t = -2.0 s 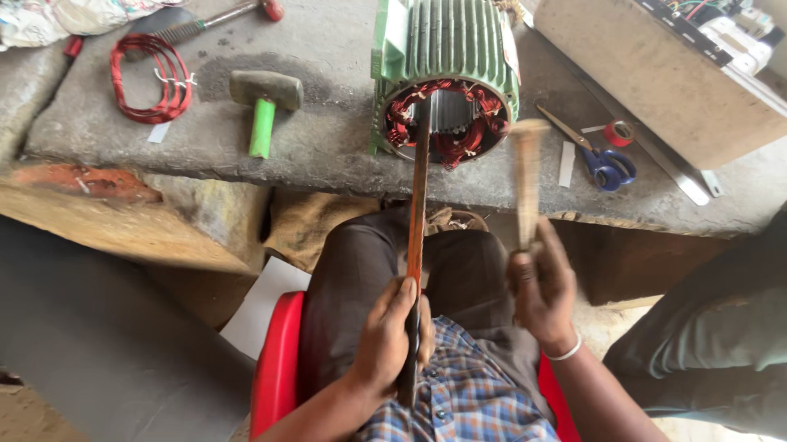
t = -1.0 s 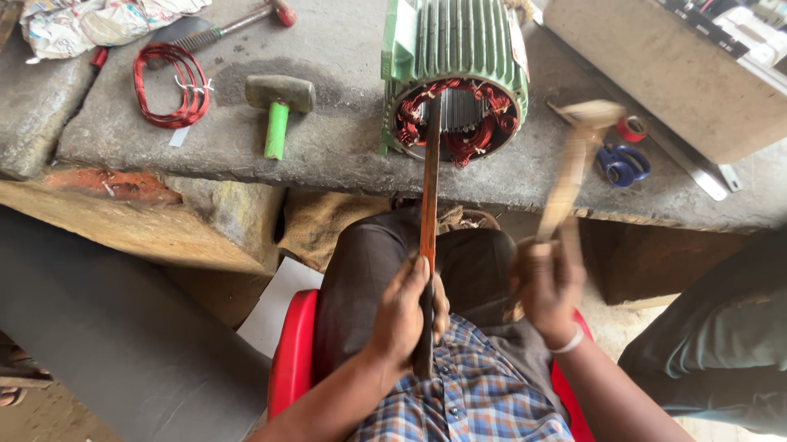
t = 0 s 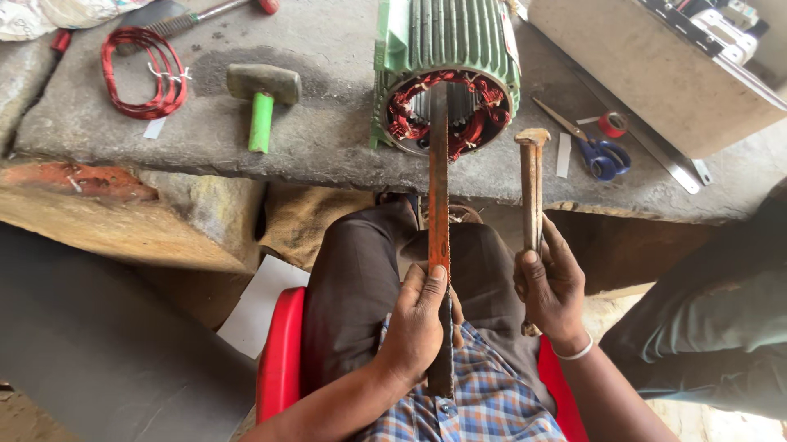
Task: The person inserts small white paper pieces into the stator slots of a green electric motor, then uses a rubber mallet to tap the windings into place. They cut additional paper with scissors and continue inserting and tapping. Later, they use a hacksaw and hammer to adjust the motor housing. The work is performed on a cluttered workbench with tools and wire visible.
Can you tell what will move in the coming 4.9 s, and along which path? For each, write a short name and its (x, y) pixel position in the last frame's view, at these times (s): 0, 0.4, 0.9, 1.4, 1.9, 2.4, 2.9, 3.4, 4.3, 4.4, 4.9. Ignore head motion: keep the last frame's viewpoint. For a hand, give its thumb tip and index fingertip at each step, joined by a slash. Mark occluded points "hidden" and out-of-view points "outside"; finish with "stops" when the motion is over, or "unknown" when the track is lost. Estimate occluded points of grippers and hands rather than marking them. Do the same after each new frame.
orange hacksaw blade with black taped grip: (439, 239) (436, 243) (435, 243) (427, 246) (430, 251) (423, 254) (425, 241) (433, 251) (427, 234) (425, 231) (441, 244)
metal rod with flared head: (532, 230) (530, 230) (530, 227) (492, 221) (506, 226) (523, 225) (488, 237) (501, 235) (519, 214) (479, 238) (542, 234)
left hand: (437, 267)/(450, 283) (438, 272)/(449, 287) (434, 275)/(445, 293) (418, 277)/(437, 294) (422, 284)/(436, 300) (415, 294)/(432, 313) (416, 271)/(431, 288) (424, 274)/(440, 295) (416, 260)/(431, 275) (414, 260)/(428, 278) (426, 269)/(443, 291)
right hand: (527, 254)/(540, 214) (527, 255)/(537, 215) (527, 251)/(540, 209) (499, 240)/(504, 203) (504, 247)/(512, 206) (519, 250)/(535, 206) (495, 246)/(502, 206) (504, 253)/(506, 212) (503, 242)/(510, 201) (486, 248)/(489, 209) (537, 254)/(547, 213)

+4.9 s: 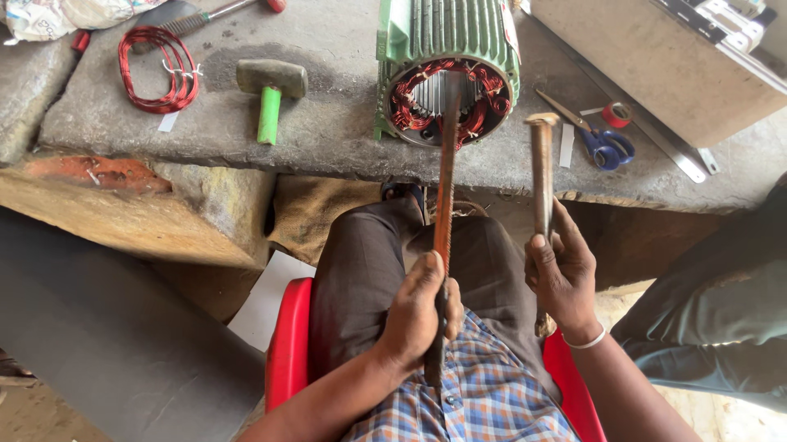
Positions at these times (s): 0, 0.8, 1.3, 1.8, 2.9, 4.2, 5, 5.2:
orange hacksaw blade with black taped grip: (443, 230) (461, 220) (446, 217) (448, 218) (451, 244) (447, 200) (449, 216) (453, 218)
metal rod with flared head: (544, 221) (580, 202) (595, 118) (553, 119) (588, 121) (555, 107) (561, 124) (566, 121)
left hand: (429, 253)/(446, 275) (458, 237)/(474, 255) (437, 235)/(456, 249) (438, 237)/(456, 251) (439, 261)/(460, 281) (441, 214)/(456, 230) (440, 223)/(457, 242) (442, 224)/(462, 244)
right hand: (538, 240)/(549, 200) (570, 221)/(576, 186) (588, 169)/(599, 126) (551, 173)/(542, 125) (597, 174)/(606, 125) (559, 158)/(544, 115) (573, 164)/(568, 110) (581, 162)/(578, 101)

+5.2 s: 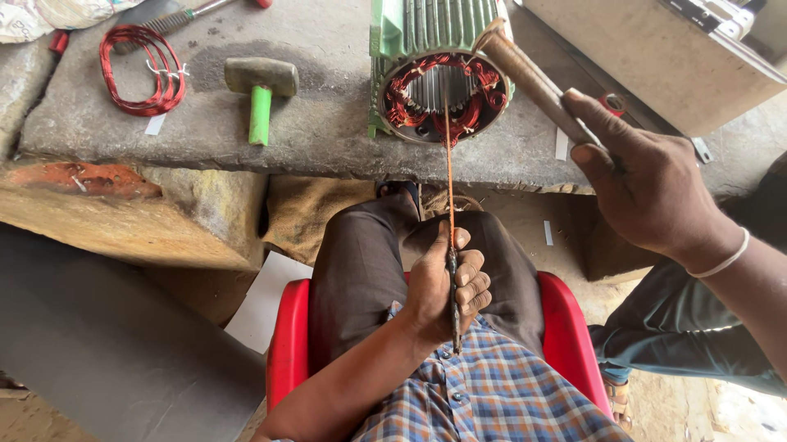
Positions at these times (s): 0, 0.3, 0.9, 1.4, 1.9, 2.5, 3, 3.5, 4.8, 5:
metal rod with flared head: (564, 114) (561, 119) (576, 99) (550, 127) (559, 125) (595, 108) (585, 99) (622, 93) (561, 130) (557, 132)
left hand: (440, 221)/(461, 240) (437, 225)/(460, 242) (442, 224)/(461, 241) (432, 239)/(453, 259) (441, 247)/(462, 267) (441, 225)/(458, 246) (441, 229)/(460, 248) (442, 246)/(465, 265) (453, 238)/(472, 252) (435, 245)/(454, 264)
right hand: (579, 155)/(576, 94) (578, 161)/(572, 100) (572, 143)/(562, 105) (567, 166)/(556, 106) (577, 171)/(571, 109) (593, 153)/(593, 107) (594, 147)/(593, 88) (627, 140)/(640, 72) (574, 166)/(572, 108) (572, 169)/(568, 109)

